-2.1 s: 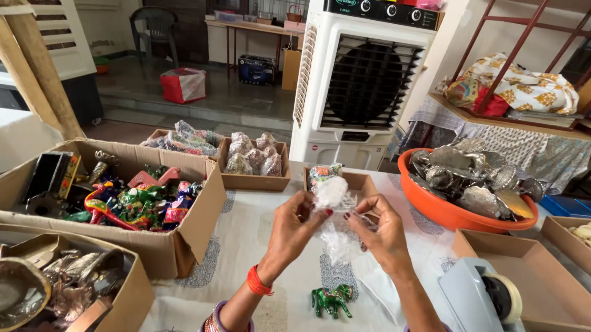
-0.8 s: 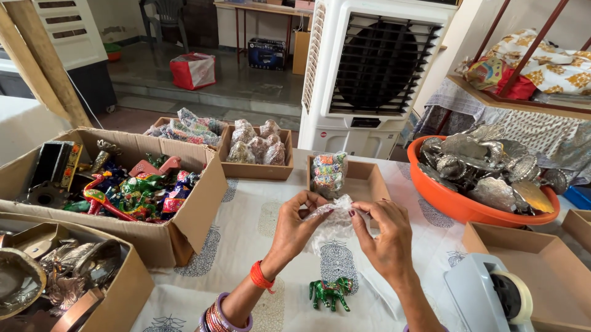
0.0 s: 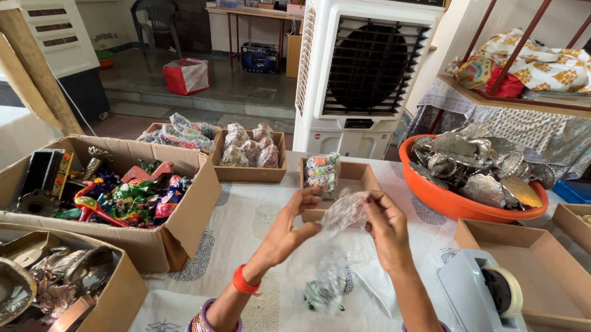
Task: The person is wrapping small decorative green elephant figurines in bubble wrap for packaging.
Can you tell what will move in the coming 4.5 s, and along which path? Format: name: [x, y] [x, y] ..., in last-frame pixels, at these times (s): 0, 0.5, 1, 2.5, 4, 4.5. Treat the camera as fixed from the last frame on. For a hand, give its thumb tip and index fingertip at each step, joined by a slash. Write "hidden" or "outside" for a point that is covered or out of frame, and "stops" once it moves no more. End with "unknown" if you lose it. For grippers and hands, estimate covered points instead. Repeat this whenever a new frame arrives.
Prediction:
clear bubble wrap sheet: [334, 242] [323, 253] [346, 268] [328, 259] [309, 301] [307, 295]
small white cloth: [374, 282] [374, 282] hidden outside outside outside
left hand: [320, 228]/[317, 192] [319, 210]/[316, 206] [320, 217]/[310, 198] outside [324, 269]/[322, 262] [323, 262]/[318, 257]
right hand: [368, 201]/[364, 197] [326, 233]/[342, 196] [353, 208]/[358, 195] [337, 189]/[341, 177] [328, 268]/[316, 230] [344, 247]/[342, 238]

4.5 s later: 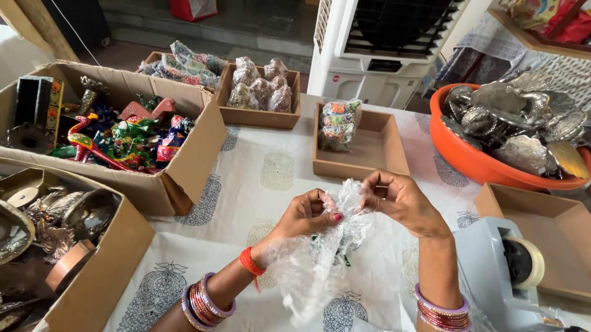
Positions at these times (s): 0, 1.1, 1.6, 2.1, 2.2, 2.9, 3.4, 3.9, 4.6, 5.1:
clear bubble wrap sheet: [319, 249] [318, 260] [314, 259] [308, 259] [308, 259] [307, 260] [307, 258] [306, 262] [318, 255] [314, 256]
left hand: [338, 217]/[333, 212] [321, 204]/[324, 198] [331, 197]/[330, 197] [326, 193]/[328, 197] [328, 195]/[329, 198] [330, 200]/[331, 202] [332, 206]/[332, 208] [323, 200]/[331, 202] [319, 191]/[324, 199] [328, 197]/[326, 199]
right hand: [363, 205]/[362, 196] [351, 191]/[349, 191] [351, 190]/[346, 192] [344, 199]/[337, 176] [342, 202]/[334, 182] [345, 202]/[336, 193] [344, 207]/[339, 199] [341, 198]/[337, 193] [354, 195]/[339, 186] [348, 190]/[344, 180]

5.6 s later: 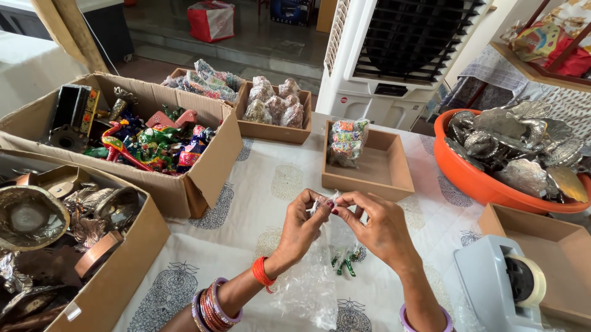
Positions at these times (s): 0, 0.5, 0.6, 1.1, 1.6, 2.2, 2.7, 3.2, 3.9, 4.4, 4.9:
clear bubble wrap sheet: [314, 266] [314, 267] [314, 267] [314, 259] [338, 326] hidden hidden hidden outside outside [306, 316]
small white cloth: hidden hidden hidden hidden outside outside outside outside outside outside [352, 299]
left hand: [327, 202]/[325, 207] [331, 205]/[327, 208] [328, 205]/[327, 208] [313, 194]/[313, 194] [375, 291]/[380, 293] outside outside outside [336, 317]/[322, 309] [343, 316]/[329, 313] [334, 277]/[338, 286]
right hand: [338, 211]/[341, 198] [343, 203]/[344, 198] [342, 203]/[344, 203] [397, 187]/[391, 189] [443, 254]/[436, 252] [578, 313]/[564, 308] outside [462, 292]/[453, 289] outside outside outside

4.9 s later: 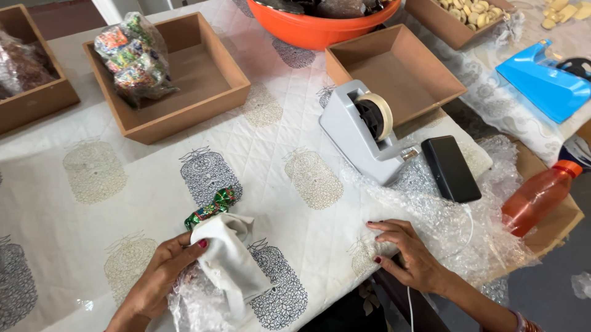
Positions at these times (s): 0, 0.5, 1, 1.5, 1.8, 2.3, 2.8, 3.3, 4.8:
clear bubble wrap sheet: [199, 304] [198, 304] [196, 306] [189, 321] [192, 321] [187, 318] outside [214, 306] [270, 271]
green painted animal figurine: [210, 211] [210, 211] [210, 211] [210, 211] [210, 211] [224, 196] [192, 225] [133, 259] [133, 259]
small white cloth: [229, 258] [230, 257] [228, 257] [218, 255] [213, 258] [199, 254] [150, 273] stops
left hand: [205, 243]/[218, 242] [203, 248]/[216, 245] [202, 245]/[213, 244] [189, 245]/[187, 253] [188, 242]/[178, 246] [176, 232]/[165, 245] [162, 235]/[163, 222] [189, 230]/[187, 216] [221, 215]/[235, 217]
right hand: [376, 260]/[377, 241] [376, 263]/[383, 251] [375, 270]/[370, 253] [367, 235]/[351, 220] [247, 226]/[214, 212] [241, 204]/[230, 177] [217, 219]/[212, 202] [220, 248]/[207, 211] [288, 200]/[280, 191]

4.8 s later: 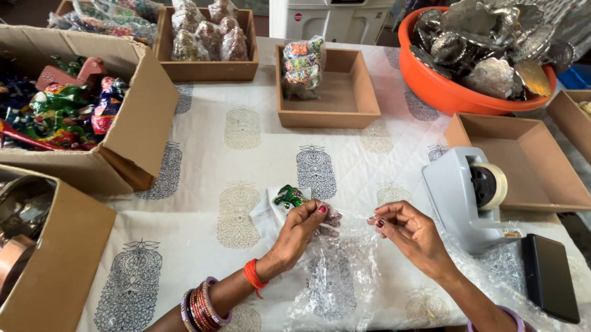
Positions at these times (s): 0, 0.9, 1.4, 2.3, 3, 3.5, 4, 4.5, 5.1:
clear bubble wrap sheet: [340, 275] [367, 270] [371, 275] [365, 276] [360, 272] [357, 276] [349, 276] [348, 279] [343, 285]
left hand: [323, 208]/[331, 216] [319, 205]/[327, 207] [316, 214]/[317, 188] [329, 208]/[339, 219] [321, 203]/[333, 217] [351, 244]/[345, 228] [348, 242]/[347, 234] [348, 246]/[347, 238] [347, 247]/[341, 243]
right hand: [381, 225]/[377, 214] [381, 224]/[384, 197] [374, 225]/[382, 203] [365, 225]/[364, 206] [358, 242]/[358, 210] [362, 238]/[360, 219] [356, 239]/[351, 227] [355, 244]/[349, 229] [354, 249]/[352, 237]

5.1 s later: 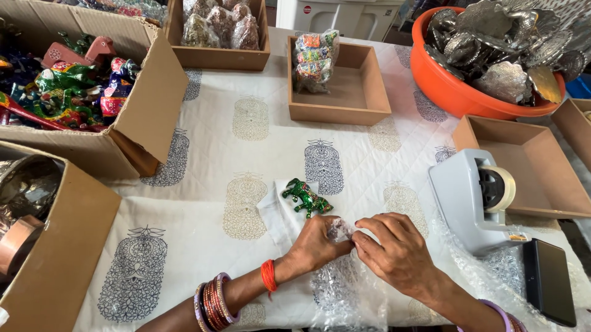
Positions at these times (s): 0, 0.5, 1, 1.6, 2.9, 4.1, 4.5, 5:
clear bubble wrap sheet: [346, 281] [343, 282] [333, 295] [332, 296] [342, 293] [348, 262] [348, 257] [360, 257]
left hand: [351, 244]/[345, 240] [354, 256]/[342, 253] [353, 272]/[349, 267] [357, 274]/[350, 272] [351, 241]/[351, 244] [326, 200]/[327, 200] [321, 199]/[321, 196] [330, 200]/[340, 194]
right hand: [359, 247]/[358, 234] [362, 246]/[363, 238] [401, 237]/[406, 229] [439, 325]/[442, 314] [397, 301]/[396, 235] [372, 230]/[361, 226] [374, 224]/[364, 221] [378, 210]/[363, 206]

